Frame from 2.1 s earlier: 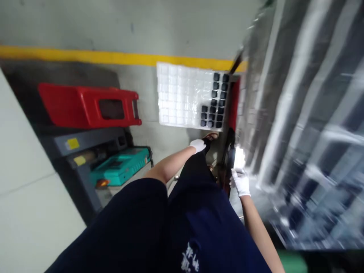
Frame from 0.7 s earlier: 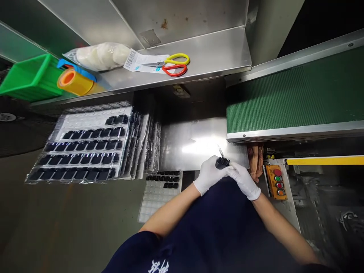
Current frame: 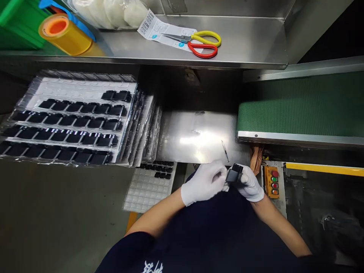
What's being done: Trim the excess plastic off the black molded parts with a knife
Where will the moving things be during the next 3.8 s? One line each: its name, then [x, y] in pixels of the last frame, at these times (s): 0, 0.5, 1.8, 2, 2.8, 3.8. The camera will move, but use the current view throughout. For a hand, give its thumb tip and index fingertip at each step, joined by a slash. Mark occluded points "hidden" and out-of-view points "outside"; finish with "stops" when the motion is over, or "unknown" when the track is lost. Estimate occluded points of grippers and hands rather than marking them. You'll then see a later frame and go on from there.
black molded plastic part: [235, 175] [229, 173] [224, 177] [227, 183] [231, 191] [225, 190]
left hand: [226, 176]/[223, 184] [236, 182]/[229, 188] [225, 183]/[221, 188] [221, 179]/[223, 183] [223, 182]/[220, 191] [219, 174]/[221, 185]
right hand: [242, 179]/[226, 178] [234, 182]/[236, 191] [222, 187]/[223, 179] [220, 190]/[220, 178] [231, 190]/[226, 187] [229, 186]/[221, 184]

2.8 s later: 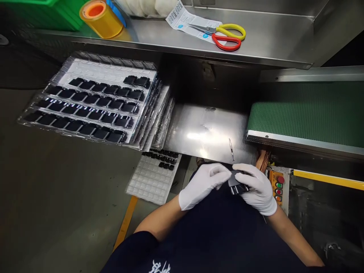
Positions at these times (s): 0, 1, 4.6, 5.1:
black molded plastic part: hidden hidden [262, 122] [248, 139]
left hand: [231, 173]/[227, 182] [229, 164]/[229, 177] unknown
right hand: [238, 183]/[235, 178] [238, 178]/[230, 174] [355, 131]/[345, 131] [293, 173]/[285, 172]

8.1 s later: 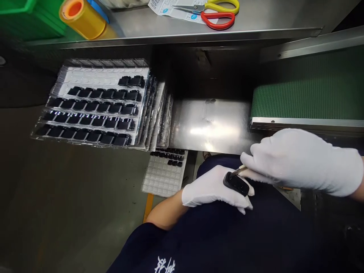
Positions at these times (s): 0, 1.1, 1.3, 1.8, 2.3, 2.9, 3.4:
slim metal trimming knife: [243, 168] [248, 170] [247, 176] [267, 159] [265, 153] [265, 150] [264, 151]
left hand: [255, 211]/[253, 196] [252, 218]/[252, 203] [251, 218]/[250, 202] [249, 218]/[250, 202] [250, 212]/[252, 197] [251, 209]/[252, 193] [252, 208]/[252, 195]
right hand: [247, 167]/[264, 167] [256, 165]/[275, 171] [261, 163]/[267, 173] [252, 165]/[266, 173] [244, 170]/[262, 167] [241, 169]/[261, 165] [242, 168]/[258, 164]

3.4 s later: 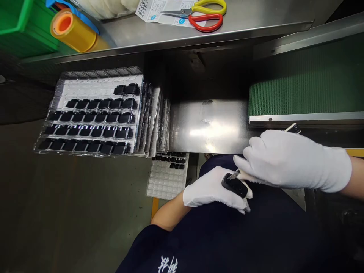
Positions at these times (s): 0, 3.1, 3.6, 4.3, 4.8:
slim metal trimming knife: [260, 152] [325, 104] outside [358, 103] [270, 134]
black molded plastic part: hidden [322, 100] [315, 105] [315, 105] [238, 147]
black molded plastic part: hidden outside outside [329, 100] [329, 100]
right hand: [238, 172]/[255, 167] [318, 108]/[326, 107] outside [336, 111]/[312, 105] [254, 138]/[247, 139]

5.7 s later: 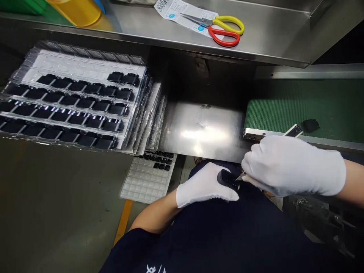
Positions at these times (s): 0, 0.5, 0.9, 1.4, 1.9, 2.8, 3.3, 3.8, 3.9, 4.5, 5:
slim metal trimming knife: [266, 154] [266, 160] [268, 163] [271, 166] [270, 166] [270, 163] [248, 161] [243, 165] [242, 176] [246, 170] [262, 182]
left hand: [239, 200]/[232, 194] [243, 208]/[241, 199] [247, 213]/[245, 201] [250, 212]/[247, 203] [248, 210]/[248, 205] [250, 209]/[251, 203] [248, 208]/[249, 203] [245, 205]/[243, 193] [241, 197]/[238, 188] [245, 195]/[241, 186] [270, 199]/[267, 181]
right hand: [247, 173]/[264, 174] [246, 181]/[262, 179] [249, 183]/[263, 181] [248, 186]/[266, 185] [252, 183]/[264, 183] [251, 182]/[265, 180] [243, 165]/[251, 163] [241, 169]/[237, 170] [233, 178]/[227, 174] [240, 173]/[231, 175] [259, 184]/[256, 186]

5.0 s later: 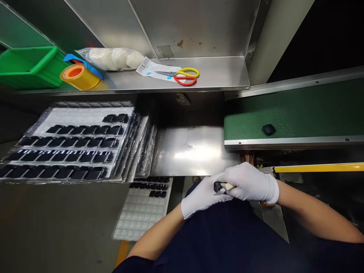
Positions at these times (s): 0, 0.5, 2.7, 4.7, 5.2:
slim metal trimming knife: [227, 186] [242, 171] hidden [226, 162] hidden
black molded plastic part: hidden hidden hidden [218, 164] [195, 156]
black molded plastic part: [220, 187] [236, 171] outside [269, 190] hidden
right hand: [224, 188]/[224, 190] [244, 170]/[245, 170] outside [266, 190]/[265, 184] unknown

